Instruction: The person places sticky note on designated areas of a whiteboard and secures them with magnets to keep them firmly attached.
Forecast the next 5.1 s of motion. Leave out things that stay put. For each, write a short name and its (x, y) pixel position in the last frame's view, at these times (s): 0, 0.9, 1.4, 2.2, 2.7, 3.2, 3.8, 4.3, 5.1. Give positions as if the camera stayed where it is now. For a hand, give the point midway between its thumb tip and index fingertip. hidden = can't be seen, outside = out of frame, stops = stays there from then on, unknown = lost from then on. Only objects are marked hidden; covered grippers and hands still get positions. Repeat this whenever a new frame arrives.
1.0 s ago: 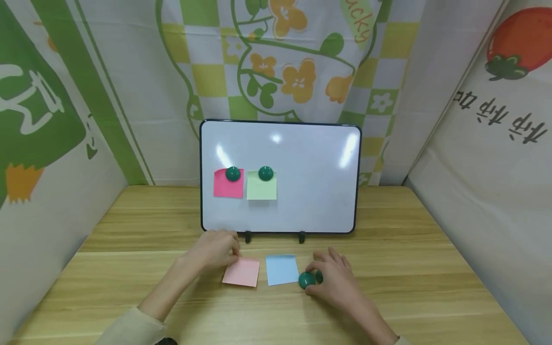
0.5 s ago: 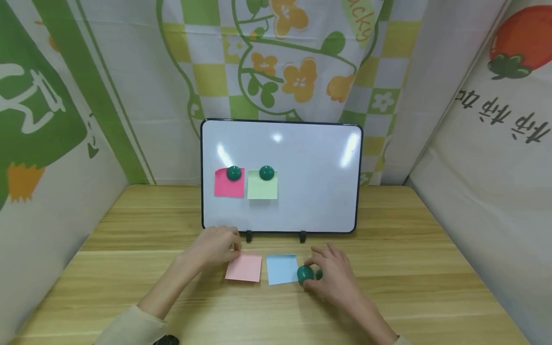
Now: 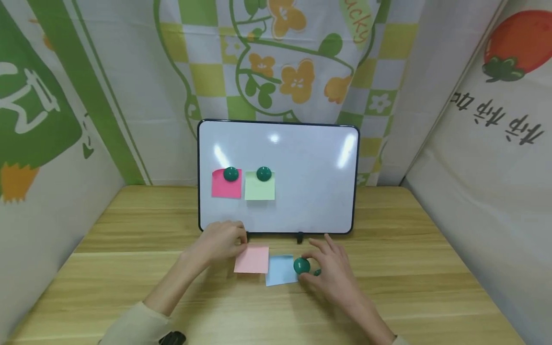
light pink sticky note: (252, 260) (272, 236) (282, 223) (290, 209) (293, 204) (292, 195) (292, 189) (292, 186) (292, 184)
round green magnet: (302, 265) (300, 243) (299, 230) (300, 211) (302, 202) (302, 193) (297, 181) (295, 176) (294, 174)
left hand: (239, 244) (258, 222) (267, 209) (274, 196) (278, 190) (277, 182) (279, 175) (279, 171) (278, 168)
right hand: (294, 265) (293, 242) (292, 231) (294, 212) (295, 201) (294, 193) (290, 181) (288, 177) (288, 175)

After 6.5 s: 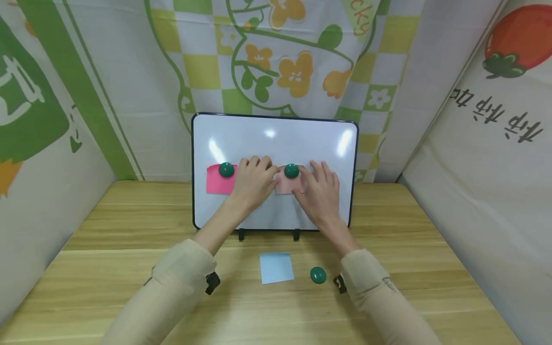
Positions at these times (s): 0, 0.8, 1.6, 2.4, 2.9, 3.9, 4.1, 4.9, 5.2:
left hand: (271, 174) (269, 194) (266, 209) (266, 226) (268, 240) (260, 255) stops
right hand: (289, 179) (296, 200) (300, 219) (304, 234) (307, 253) (309, 270) (311, 273) stops

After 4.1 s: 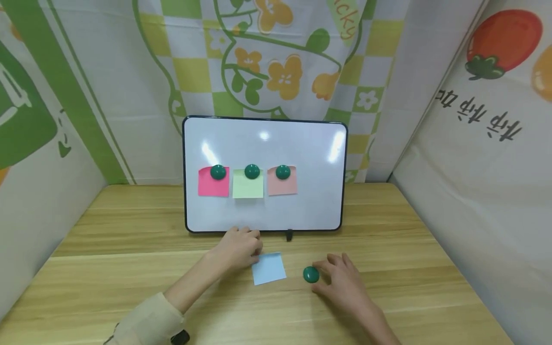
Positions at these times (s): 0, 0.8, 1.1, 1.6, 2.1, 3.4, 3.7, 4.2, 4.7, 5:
light blue sticky note: (268, 269) (267, 270) (266, 269) (270, 267) (283, 253) (305, 216) (309, 207) (312, 198) (313, 192) (313, 189)
round green magnet: (310, 274) (311, 276) (311, 276) (311, 273) (310, 259) (315, 215) (316, 205) (319, 195) (319, 187) (319, 182)
left hand: (252, 256) (250, 255) (250, 256) (253, 252) (266, 240) (292, 202) (296, 192) (300, 187) (301, 178) (301, 176)
right hand: (304, 272) (300, 274) (300, 274) (300, 270) (302, 258) (306, 214) (308, 205) (311, 195) (311, 187) (311, 183)

